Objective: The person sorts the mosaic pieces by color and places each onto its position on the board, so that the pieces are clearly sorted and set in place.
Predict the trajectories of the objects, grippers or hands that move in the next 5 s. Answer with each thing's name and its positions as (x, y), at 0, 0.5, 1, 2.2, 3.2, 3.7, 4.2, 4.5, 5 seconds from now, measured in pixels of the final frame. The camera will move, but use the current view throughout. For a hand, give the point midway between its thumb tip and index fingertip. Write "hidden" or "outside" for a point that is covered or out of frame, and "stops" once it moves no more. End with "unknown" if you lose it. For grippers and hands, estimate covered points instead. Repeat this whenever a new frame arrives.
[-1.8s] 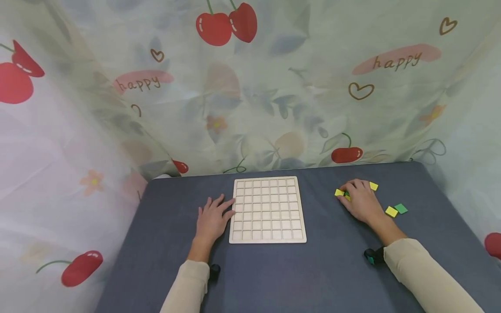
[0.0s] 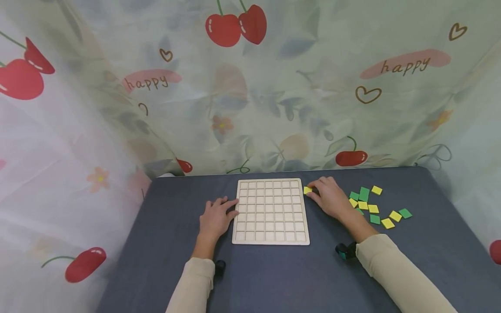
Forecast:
yellow square mosaic tile: (308, 190) (294, 191) (278, 192) (247, 197) (242, 200) stops
right hand: (306, 189) (292, 192) (277, 191) (248, 195) (242, 198) (244, 190) (255, 187) (262, 189) (271, 190)

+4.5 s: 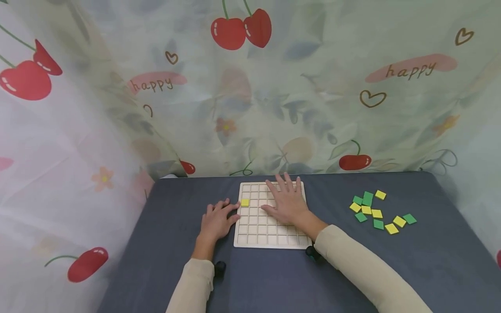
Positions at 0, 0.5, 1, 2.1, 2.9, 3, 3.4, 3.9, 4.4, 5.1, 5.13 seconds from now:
yellow square mosaic tile: (355, 207) (355, 207) (355, 207) (355, 207) (355, 207) (355, 207) (355, 207) (355, 207) (354, 207) (345, 203) (343, 203)
right hand: (264, 191) (274, 192) (284, 196) (311, 200) (331, 201) (334, 201) (344, 202) (351, 205) (349, 205) (340, 202) (340, 202)

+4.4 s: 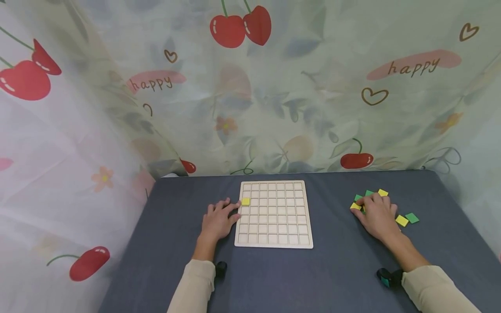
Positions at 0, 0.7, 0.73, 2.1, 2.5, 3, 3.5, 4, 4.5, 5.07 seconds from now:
yellow square mosaic tile: (355, 206) (346, 202) (345, 202) (311, 197) (301, 197) (288, 196) (273, 194) (266, 198) (257, 199) (254, 200)
right hand: (351, 204) (342, 201) (341, 201) (308, 197) (298, 197) (285, 196) (271, 194) (264, 198) (255, 199) (253, 200)

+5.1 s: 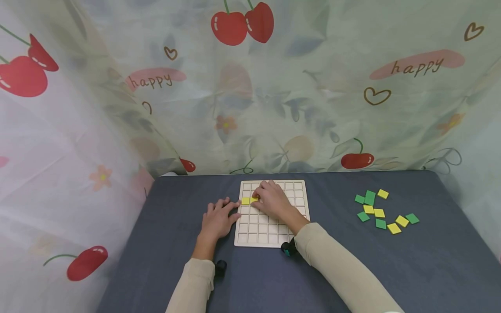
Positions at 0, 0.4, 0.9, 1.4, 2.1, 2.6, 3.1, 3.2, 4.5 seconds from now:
right hand: (253, 199) (253, 199) (256, 190) (261, 191) unknown

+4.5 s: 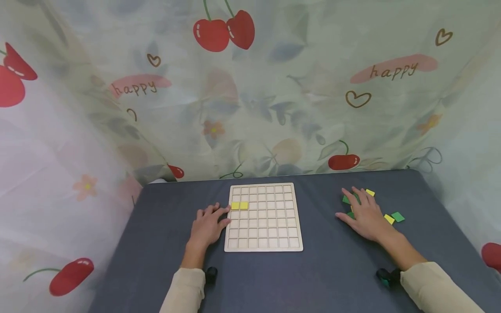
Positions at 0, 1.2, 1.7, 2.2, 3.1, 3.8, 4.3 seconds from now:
yellow square mosaic tile: hidden (356, 209) (355, 205) (343, 200) (315, 199) (292, 200) (278, 203)
right hand: (336, 200) (352, 209) (351, 204) (340, 201) (312, 197) (290, 198) (276, 201)

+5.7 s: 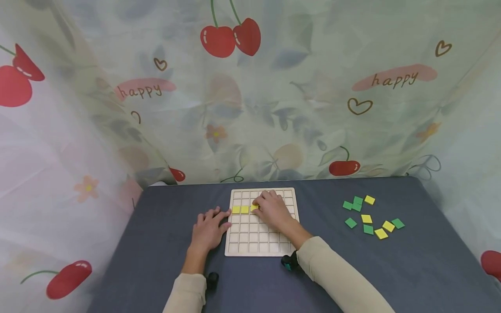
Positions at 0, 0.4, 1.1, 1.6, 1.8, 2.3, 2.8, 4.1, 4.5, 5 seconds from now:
right hand: (253, 206) (251, 207) (253, 202) (260, 201) (264, 202) (273, 207) (288, 210) (337, 206) (354, 207) (359, 211)

